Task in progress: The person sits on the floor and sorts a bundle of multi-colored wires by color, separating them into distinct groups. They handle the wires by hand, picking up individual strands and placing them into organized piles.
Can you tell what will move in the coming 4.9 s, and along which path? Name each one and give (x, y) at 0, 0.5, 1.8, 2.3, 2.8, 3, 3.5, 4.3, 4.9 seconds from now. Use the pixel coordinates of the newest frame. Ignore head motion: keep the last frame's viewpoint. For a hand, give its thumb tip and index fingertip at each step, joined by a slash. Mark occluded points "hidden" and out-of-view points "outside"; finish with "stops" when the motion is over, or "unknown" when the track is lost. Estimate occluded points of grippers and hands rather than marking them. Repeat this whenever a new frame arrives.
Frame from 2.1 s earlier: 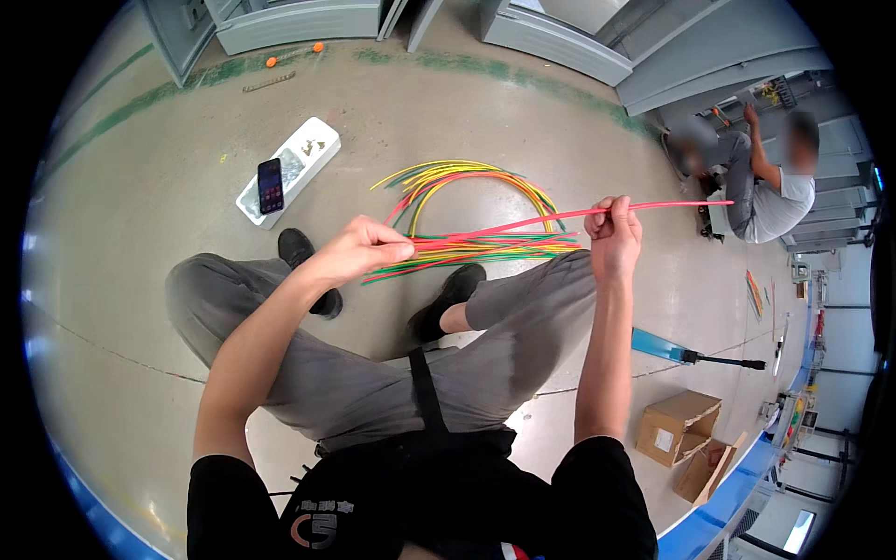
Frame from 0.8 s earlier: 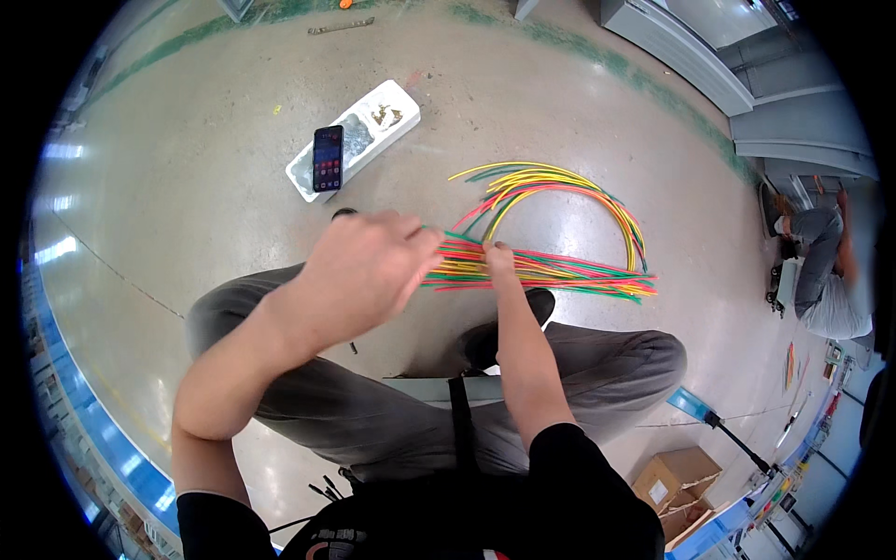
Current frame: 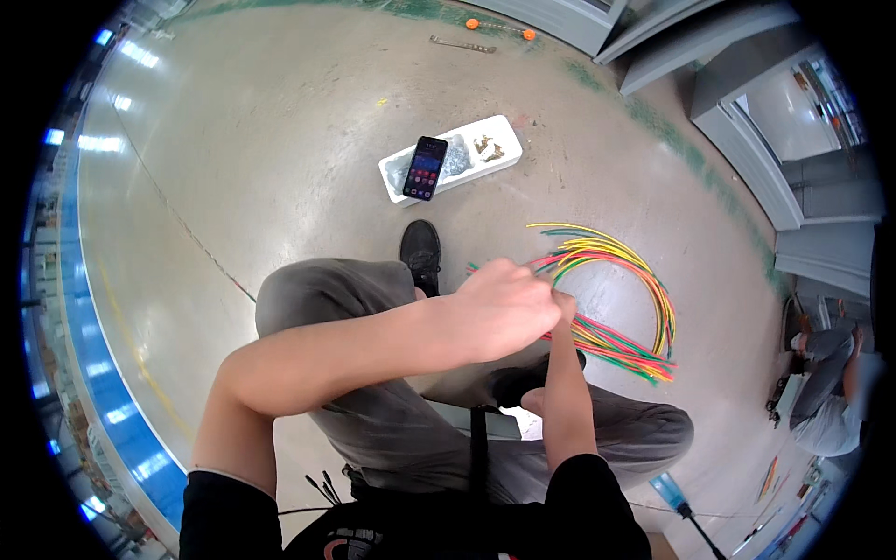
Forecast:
green wire: hidden (630, 324) (623, 386) (510, 343) (584, 403) (573, 402) (572, 378) (578, 365) (583, 368)
left hand: (521, 319)/(528, 302) (615, 317)/(597, 332) (604, 364)/(569, 373) (619, 322)/(601, 342) (580, 409)/(539, 416) (570, 405)/(551, 412) (566, 381)/(561, 384) (557, 367)/(553, 362) (549, 368)/(541, 368)
right hand: (545, 291)/(549, 296) (623, 365)/(614, 362) (697, 392)/(680, 382) (490, 384)/(477, 376) (599, 403)/(583, 388) (591, 399)/(569, 393) (589, 371)/(575, 372) (607, 370)/(584, 370) (620, 370)/(603, 368)

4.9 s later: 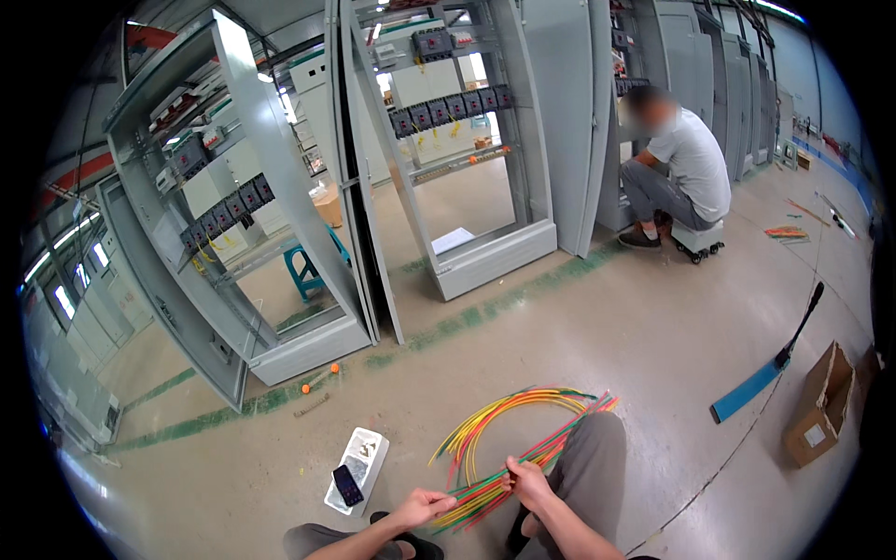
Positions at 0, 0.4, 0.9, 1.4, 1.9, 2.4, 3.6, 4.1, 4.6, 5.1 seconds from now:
green wire: (483, 482) (491, 476) (475, 476) (477, 466) (470, 466) (479, 441) (473, 420) (485, 455) (434, 466) (464, 459)
left hand: (455, 499)/(459, 504) (457, 496)/(455, 498) (451, 493)/(453, 494) (438, 488)/(437, 491) (428, 481)/(427, 484) (414, 471)/(414, 475) (394, 458)/(391, 460) (407, 474)/(403, 476) (431, 468)/(428, 471) (437, 480)/(438, 482)
right hand: (509, 458)/(503, 469) (502, 461)/(499, 466) (489, 452)/(480, 469) (501, 446)/(499, 454) (481, 452)/(477, 472) (498, 421)/(492, 434) (583, 380)/(578, 390) (577, 392)/(566, 399) (497, 446)/(487, 446) (527, 400)/(519, 412)

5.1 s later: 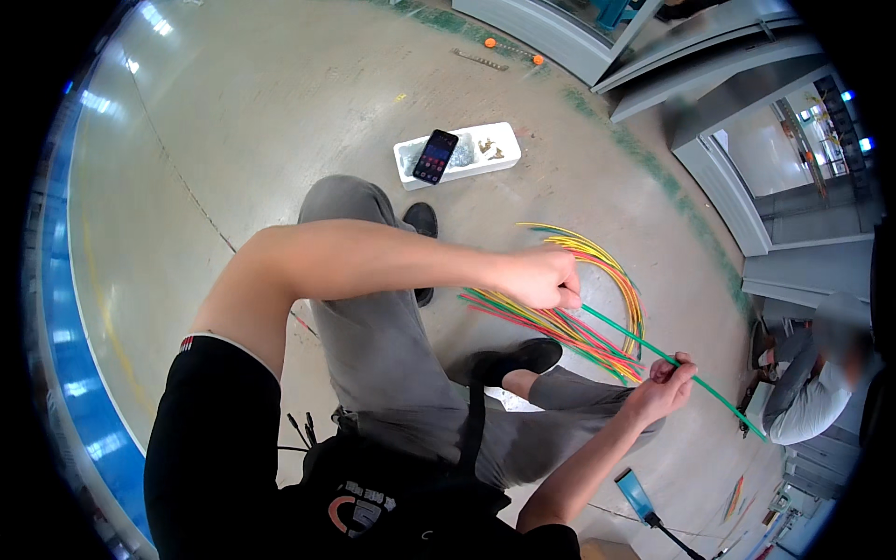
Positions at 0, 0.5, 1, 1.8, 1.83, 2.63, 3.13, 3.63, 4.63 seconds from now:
green wire: (605, 319) (590, 305) (610, 312) (614, 327) (614, 324) (636, 343) (612, 304) (557, 342) hidden
left hand: (569, 305)/(561, 303) (572, 297)/(563, 294) (563, 286)/(555, 286) (558, 285)/(553, 284) (557, 283)/(553, 280) (537, 271)/(527, 270) (534, 251)/(535, 244) (538, 235)/(549, 219) (511, 269)/(519, 251)
right hand: (693, 366)/(674, 357) (674, 359)/(658, 355) (691, 366)/(674, 361) (685, 371)/(669, 366) (685, 371)/(668, 365) (683, 374)/(670, 371) (673, 336)/(660, 337) (574, 336)/(570, 338) (558, 275)/(550, 272)

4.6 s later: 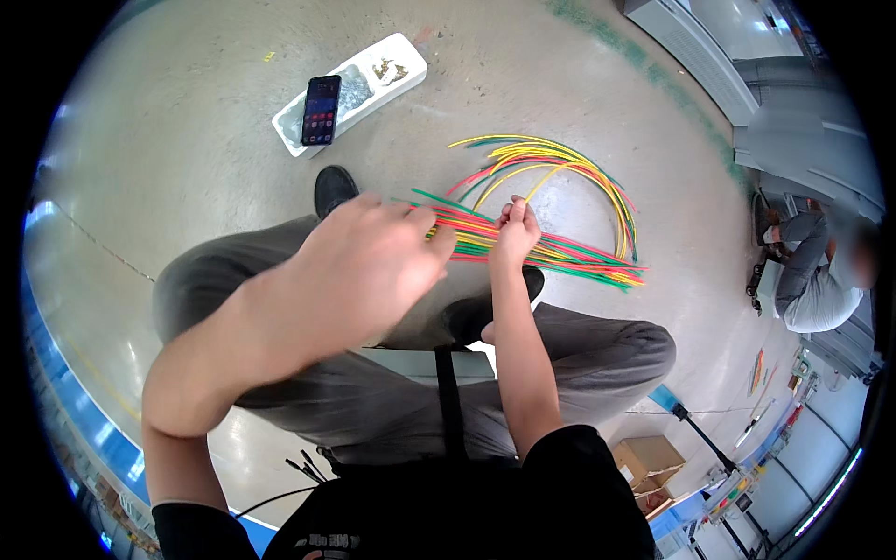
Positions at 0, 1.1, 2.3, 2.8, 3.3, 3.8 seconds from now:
yellow wire: (567, 165) (568, 297) (549, 316) (519, 308) (547, 290) (551, 300)
left hand: (424, 279)/(430, 246) (550, 277)/(493, 293) (525, 324)/(518, 311) (531, 328)/(528, 317) (500, 286)/(490, 282) (513, 304)/(501, 293)
right hand: (518, 201)/(508, 198) (688, 329)/(675, 319) (687, 348)/(664, 338) (627, 322)/(589, 318) (676, 330)/(652, 321) (641, 306)/(609, 303)

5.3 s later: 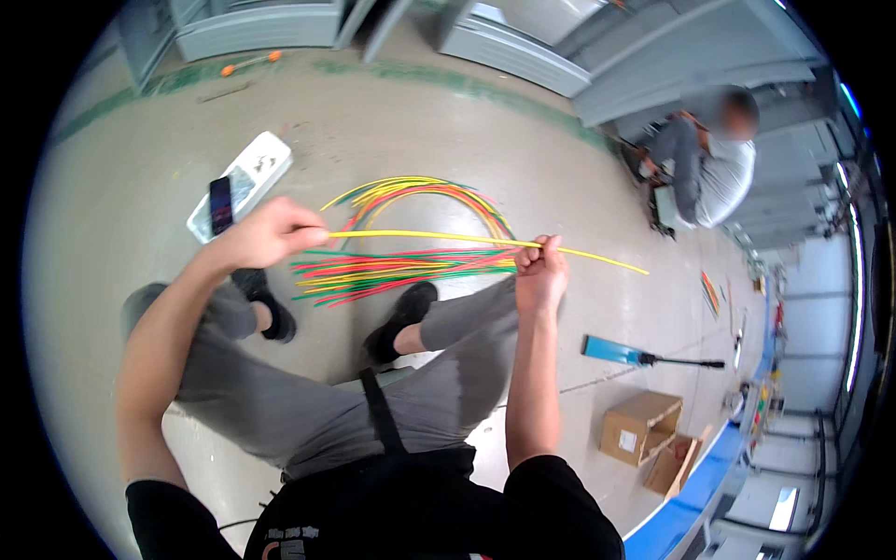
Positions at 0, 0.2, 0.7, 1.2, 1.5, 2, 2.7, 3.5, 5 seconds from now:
yellow wire: (469, 238) (485, 239) (452, 235) (415, 252) (422, 281) hidden hidden hidden hidden
yellow wire: hidden hidden hidden (418, 190) (418, 190) (418, 190) (442, 182) (357, 225) (460, 460)
left hand: (323, 237)/(319, 246) (319, 232)/(314, 236) (326, 225)/(319, 244) (321, 209)/(320, 197) (294, 214)/(294, 199) (301, 270)/(297, 248) (312, 241)/(309, 233) (362, 237)/(362, 244) (470, 481)/(449, 479)
right hand: (558, 237)/(537, 243) (565, 239)/(545, 246) (552, 224)/(537, 231) (452, 233)/(442, 243) (447, 268)/(442, 274) (361, 249)/(370, 248) (365, 236)/(366, 237) (333, 332)/(327, 328) (474, 408)/(478, 380)

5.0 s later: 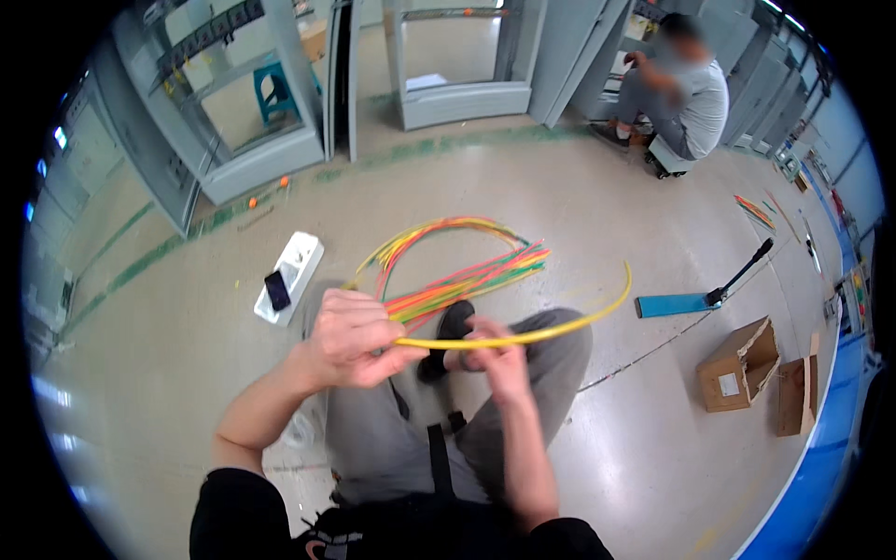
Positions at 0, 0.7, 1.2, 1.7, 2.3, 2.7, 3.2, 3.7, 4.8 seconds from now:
yellow wire: (420, 343) (323, 416) (328, 392) (348, 372) (371, 354) (385, 343) (398, 345) (395, 338) (416, 322)
left hand: (419, 348)/(393, 339) (315, 432)/(309, 435) (331, 396)/(333, 399) (348, 373)/(349, 376) (355, 377)/(353, 383) (363, 374)/(363, 387) (358, 380)/(357, 383) (350, 371)/(347, 378) (347, 375)/(345, 375)
right hand: (475, 344)/(474, 321) (453, 334)/(441, 320) (367, 338)/(360, 348) (368, 329)/(369, 338) (407, 314)/(406, 324) (407, 316)/(403, 338) (430, 312)/(429, 321) (410, 317)/(407, 329) (442, 297)/(434, 312)

